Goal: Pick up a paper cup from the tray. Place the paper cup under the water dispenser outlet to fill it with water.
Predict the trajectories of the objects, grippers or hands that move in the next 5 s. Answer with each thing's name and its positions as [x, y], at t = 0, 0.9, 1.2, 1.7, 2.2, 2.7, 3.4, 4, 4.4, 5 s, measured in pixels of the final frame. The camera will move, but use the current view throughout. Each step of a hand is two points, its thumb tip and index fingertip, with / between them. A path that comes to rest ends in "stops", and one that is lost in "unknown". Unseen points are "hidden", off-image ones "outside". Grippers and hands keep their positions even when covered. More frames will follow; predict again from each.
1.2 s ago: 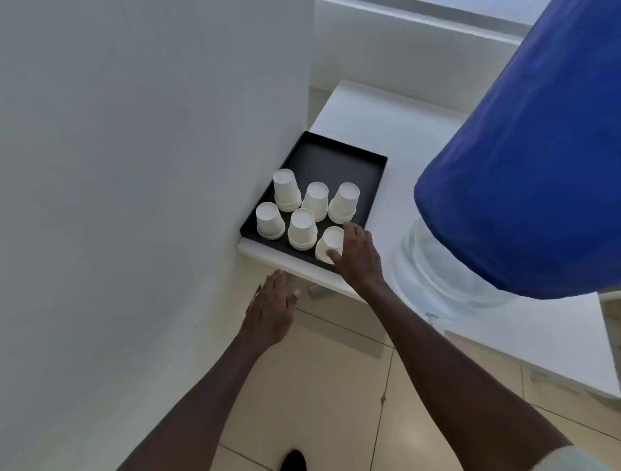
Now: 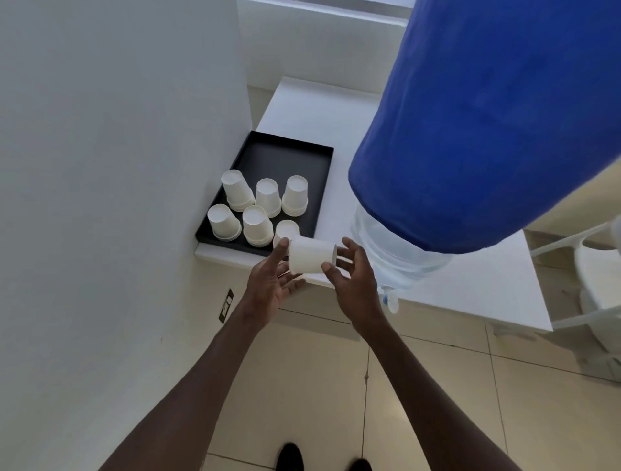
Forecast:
white paper cup: [311, 255] [393, 345] [398, 344] [385, 318] [381, 312] stops
left hand: [290, 243]/[298, 249] [412, 364]/[377, 310] [408, 350]/[384, 324] [395, 322]/[398, 301] [393, 311]/[390, 308] [399, 303]/[400, 300] stops
right hand: [326, 264]/[344, 239] [376, 368]/[397, 330] [379, 355]/[399, 333] [371, 326]/[391, 310] [367, 322]/[385, 305] stops

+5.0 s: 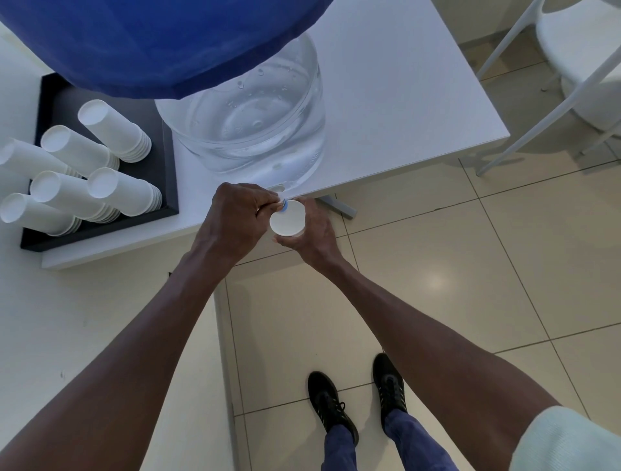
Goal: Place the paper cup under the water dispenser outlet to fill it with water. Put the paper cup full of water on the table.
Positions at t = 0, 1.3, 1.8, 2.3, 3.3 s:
white paper cup: [287, 219] [291, 219] [299, 222] [377, 192] [417, 108]
left hand: [279, 203]/[280, 196] [274, 222]/[276, 219] [280, 216]/[280, 205] [324, 184]/[318, 164] [352, 167]/[338, 138]
right hand: [273, 239]/[292, 206] [272, 239]/[291, 206] [281, 241]/[303, 206] [353, 208]/[386, 175] [390, 121]/[426, 94]

